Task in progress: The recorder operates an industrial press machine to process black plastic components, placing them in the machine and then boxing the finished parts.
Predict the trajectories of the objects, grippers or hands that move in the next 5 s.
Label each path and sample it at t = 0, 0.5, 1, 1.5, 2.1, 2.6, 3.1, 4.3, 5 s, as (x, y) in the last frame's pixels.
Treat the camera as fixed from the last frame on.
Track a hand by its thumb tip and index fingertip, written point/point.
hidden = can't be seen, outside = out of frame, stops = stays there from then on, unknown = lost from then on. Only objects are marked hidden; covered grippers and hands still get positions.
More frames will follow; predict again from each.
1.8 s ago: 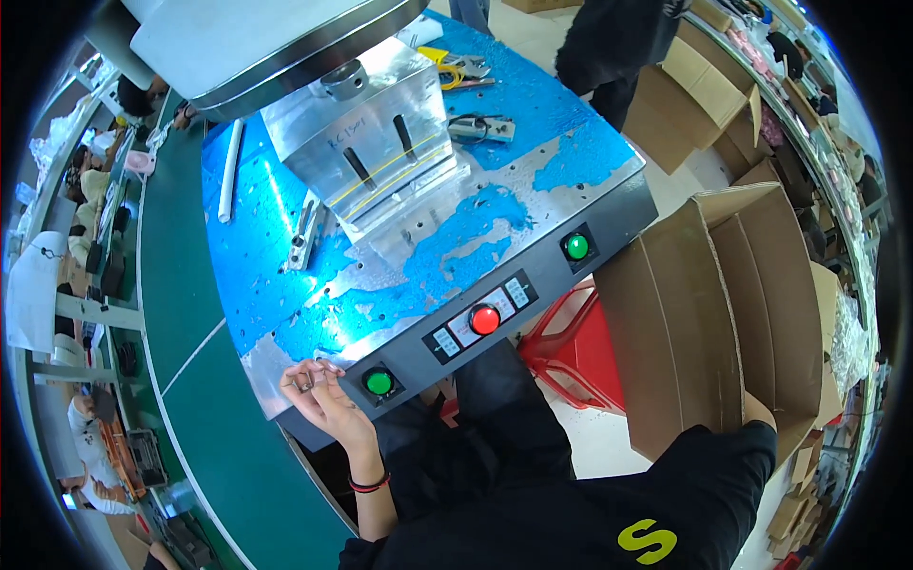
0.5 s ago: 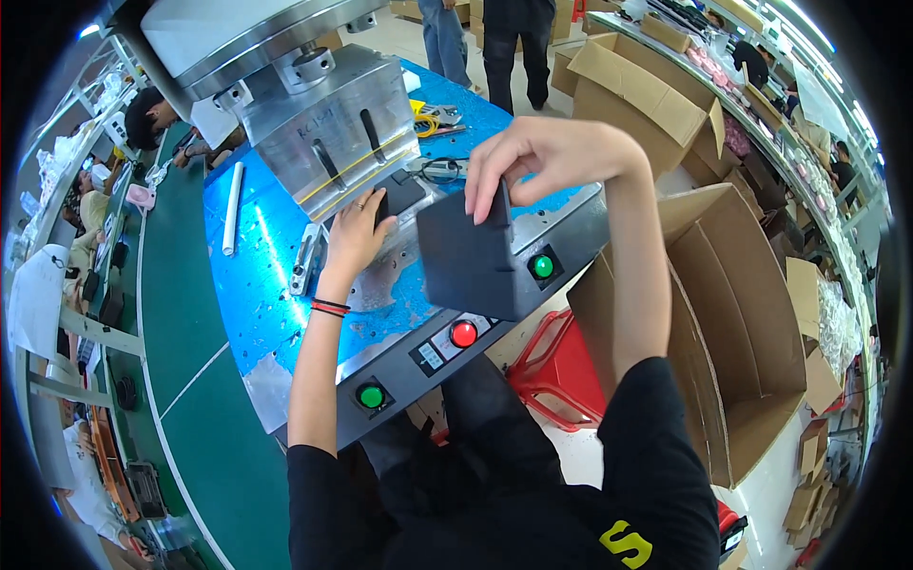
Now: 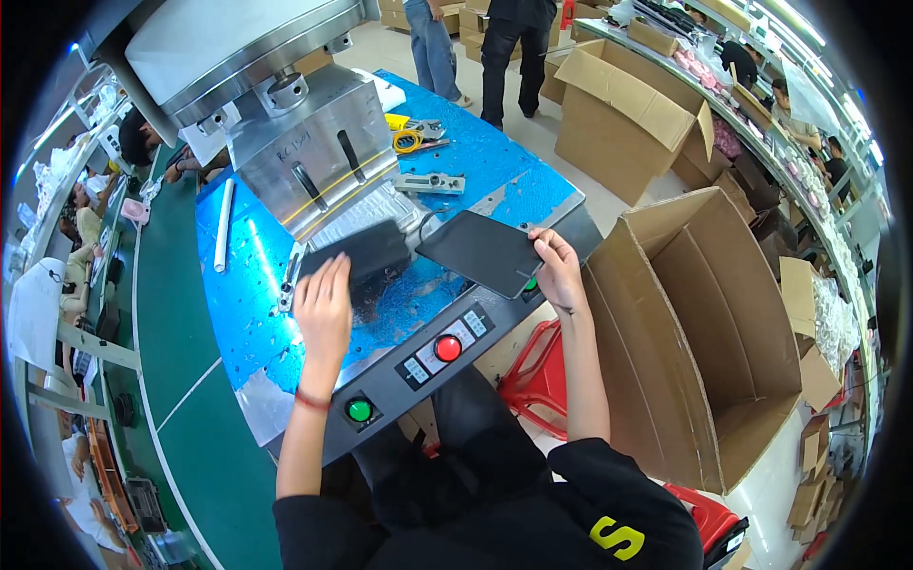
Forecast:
flat black plastic cover plate: (482, 252) (373, 325) (323, 344) (366, 386) (310, 471) (326, 463) (277, 417) (327, 472) (342, 501)
black plastic device with cable: (357, 254) (261, 522) (274, 563) outside hidden hidden hidden hidden hidden
left hand: (338, 286)/(342, 261) (270, 558)/(254, 539) (272, 544)/(252, 550) outside (299, 520)/(270, 478) (298, 503)/(282, 472) (326, 563)/(308, 531) (214, 383)/(217, 376) (217, 380)/(222, 373)
right hand: (538, 244)/(541, 252) (407, 284)/(403, 275) (332, 290)/(323, 283) (325, 329)/(318, 326) (317, 400)/(305, 387) (359, 430)/(348, 387) (240, 327)/(250, 302) (324, 416)/(320, 395) (288, 450)/(290, 451)

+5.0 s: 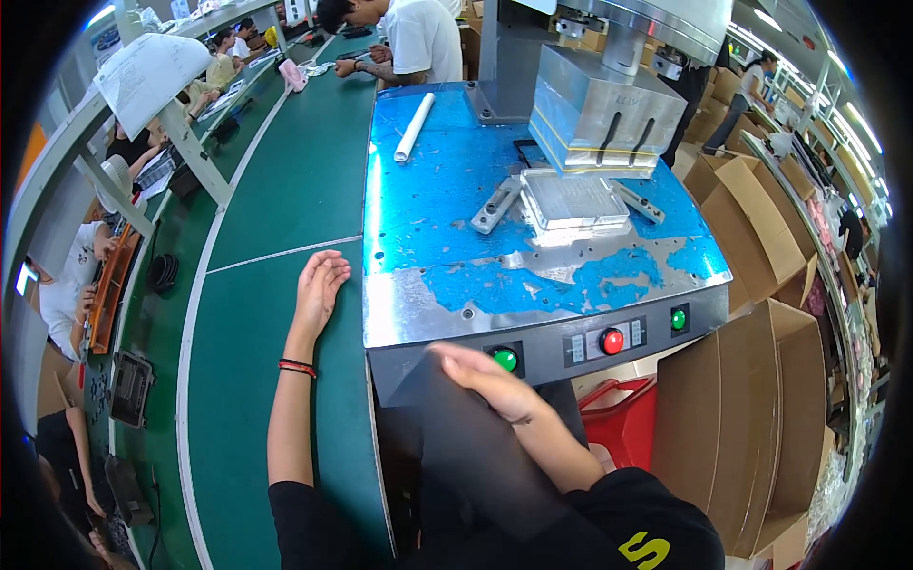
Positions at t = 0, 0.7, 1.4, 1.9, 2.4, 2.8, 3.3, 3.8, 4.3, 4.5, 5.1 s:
flat black plastic cover plate: (471, 449) (511, 458) (550, 431) (505, 423) (509, 362) (509, 364) (526, 343) (496, 341) (450, 275) stops
left hand: (325, 260)/(335, 256) (324, 261)/(333, 256) (327, 261)/(336, 258) (361, 265)/(373, 265) (352, 264)/(365, 266) (350, 266)/(362, 269) (356, 265)/(369, 269) (456, 312)/(457, 294) (394, 275)/(396, 262) (403, 282)/(392, 249) (395, 281)/(386, 243)
right hand: (439, 365)/(429, 368) (535, 376)/(515, 365) (552, 380)/(525, 344) (556, 373)/(540, 376) (554, 351)/(541, 352) (568, 349)/(548, 356) (574, 335)/(556, 340) (540, 338)/(552, 309) (507, 268)/(509, 231) (503, 275)/(495, 250) (506, 270)/(516, 222)

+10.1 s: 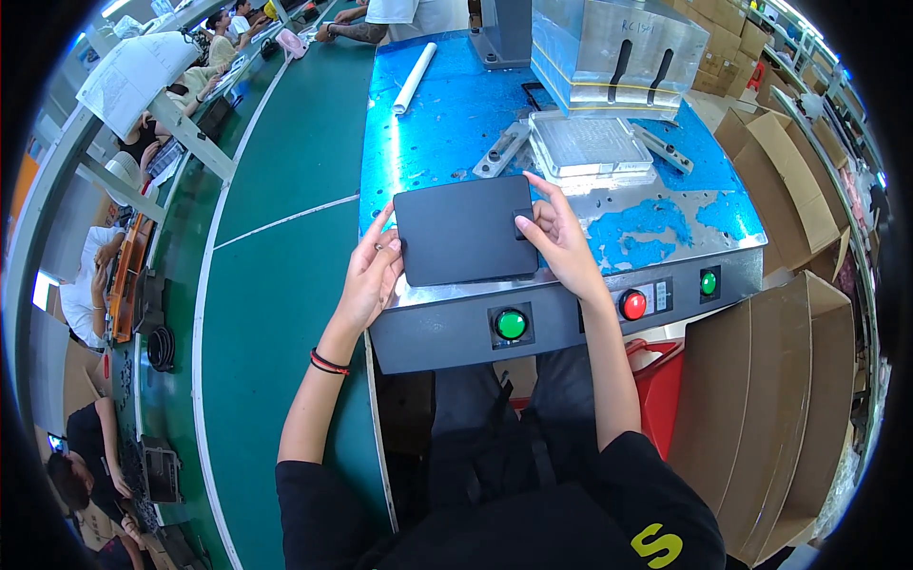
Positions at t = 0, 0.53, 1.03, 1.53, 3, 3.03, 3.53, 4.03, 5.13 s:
flat black plastic cover plate: (465, 231) (459, 229) (448, 234) (446, 230) (456, 226) stops
left hand: (396, 240)/(392, 202) (394, 236)/(382, 200) (373, 230)/(377, 203) (371, 231)/(379, 203) (415, 252)/(392, 204) (416, 250)/(395, 204) (410, 256)/(408, 232) (410, 252)/(403, 250) (407, 250)/(406, 235)
right hand: (517, 221)/(525, 178) (517, 222)/(525, 176) (503, 252)/(526, 167) (504, 253)/(498, 189) (506, 246)/(502, 220) (506, 247)/(502, 221) (510, 247)/(507, 230) (508, 249)/(506, 236) (511, 241)/(505, 231)

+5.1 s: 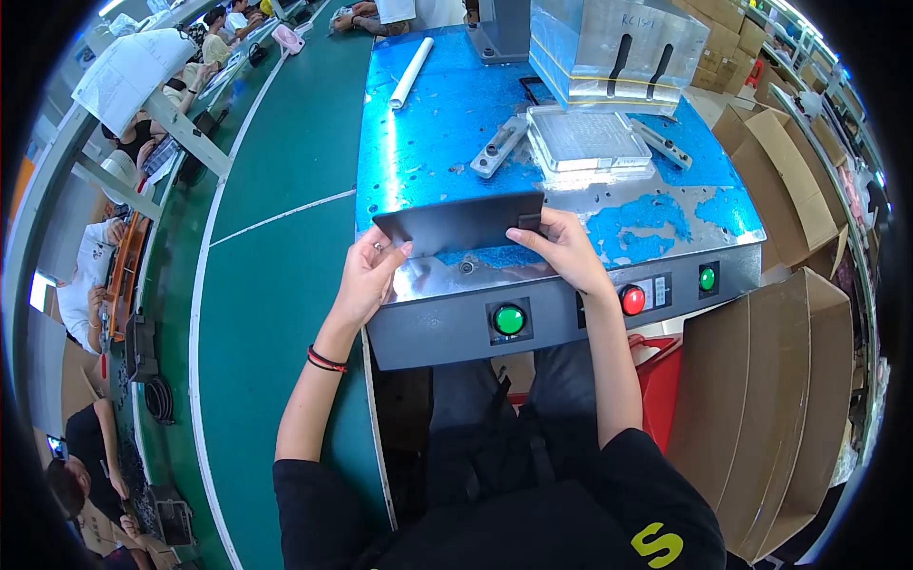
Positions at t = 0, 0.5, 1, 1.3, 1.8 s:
right hand: (510, 235)/(504, 225) (516, 230)/(508, 214) (512, 231)/(507, 207) (512, 230)/(515, 185) (513, 227)/(529, 170)

